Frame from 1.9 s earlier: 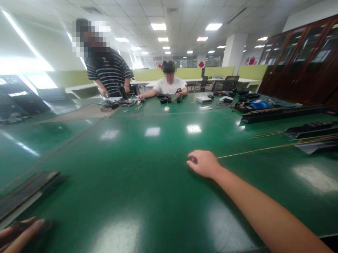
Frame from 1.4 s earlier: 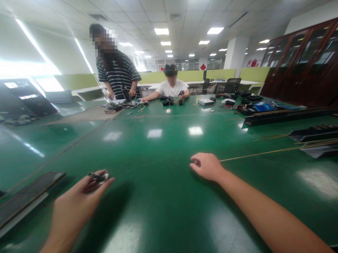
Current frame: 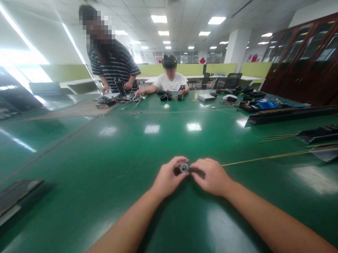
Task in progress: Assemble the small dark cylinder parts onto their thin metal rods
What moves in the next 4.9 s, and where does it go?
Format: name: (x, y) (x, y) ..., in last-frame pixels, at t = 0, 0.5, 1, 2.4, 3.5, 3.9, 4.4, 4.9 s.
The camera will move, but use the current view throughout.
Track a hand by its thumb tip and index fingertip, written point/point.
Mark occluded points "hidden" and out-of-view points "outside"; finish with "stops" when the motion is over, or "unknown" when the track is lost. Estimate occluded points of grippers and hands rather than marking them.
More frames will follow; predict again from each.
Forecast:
left hand: (188, 174)/(187, 161) (188, 172)/(188, 164) (187, 172)/(186, 164) (190, 176)/(187, 170) stops

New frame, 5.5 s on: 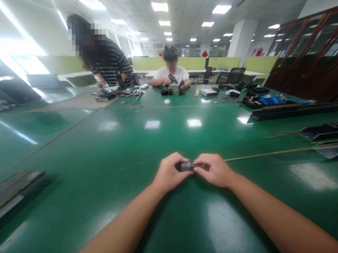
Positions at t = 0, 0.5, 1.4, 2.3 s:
left hand: (192, 172)/(188, 165) (191, 171)/(188, 164) (190, 169)/(187, 163) (188, 166)/(185, 160)

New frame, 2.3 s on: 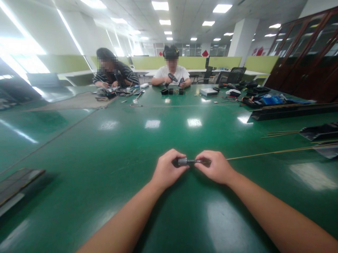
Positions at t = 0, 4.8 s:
small dark metal cylinder part with shaft: (184, 162) (97, 183)
long thin brass rod: (266, 153) (283, 154)
left hand: (187, 166)/(185, 159) (109, 182)/(104, 176)

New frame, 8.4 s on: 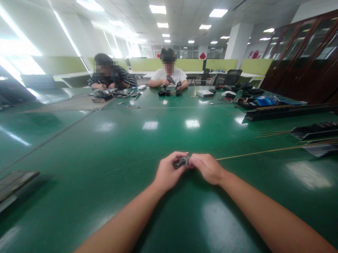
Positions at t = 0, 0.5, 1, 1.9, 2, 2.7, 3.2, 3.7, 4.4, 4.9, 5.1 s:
left hand: (188, 165)/(188, 157) (188, 163)/(186, 156) (186, 164)/(187, 159) (187, 166)/(187, 161) (188, 166)/(187, 160) (186, 166)/(186, 160) (185, 163)/(184, 158) (184, 163)/(184, 158) (183, 163)/(183, 157) stops
right hand: (191, 159)/(192, 169) (195, 157)/(191, 153) (193, 167)/(187, 159) (190, 166)/(188, 165) (190, 166)/(188, 165) (191, 166)/(189, 164) (190, 165)/(189, 163) (191, 164)/(190, 162) (192, 162)/(192, 161) stops

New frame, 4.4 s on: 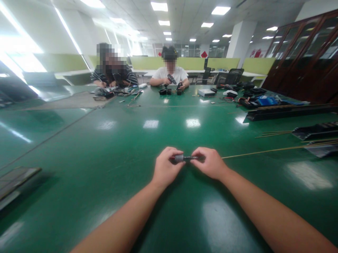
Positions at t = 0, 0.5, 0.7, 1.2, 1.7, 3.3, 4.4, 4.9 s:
small dark metal cylinder part with shaft: (180, 158) (179, 157) (178, 157) (178, 156) (173, 150) outside outside (57, 201)
long thin brass rod: (261, 152) (261, 152) (261, 152) (261, 152) (262, 152) (272, 152) stops
left hand: (183, 162)/(184, 155) (182, 160)/(182, 154) (181, 160)/(182, 154) (181, 160)/(182, 153) (180, 153)/(174, 147) (157, 179)/(159, 170) unknown
right hand: (193, 161)/(192, 159) (193, 160)/(193, 159) (194, 160)/(193, 159) (194, 159)/(194, 159) (195, 156)/(195, 156) (193, 159)/(194, 158) (188, 168)/(191, 168) (189, 169)/(192, 169)

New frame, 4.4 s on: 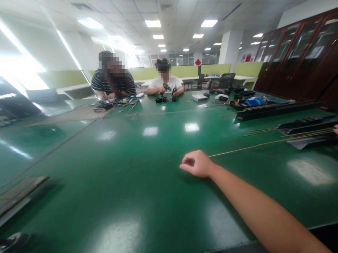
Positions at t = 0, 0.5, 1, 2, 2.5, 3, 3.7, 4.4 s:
small dark metal cylinder part with shaft: (13, 242) (68, 198) (95, 176) (176, 161) (176, 156) (175, 155) (177, 159) (176, 159)
long thin brass rod: (250, 147) (250, 146) (249, 147) (240, 146) stops

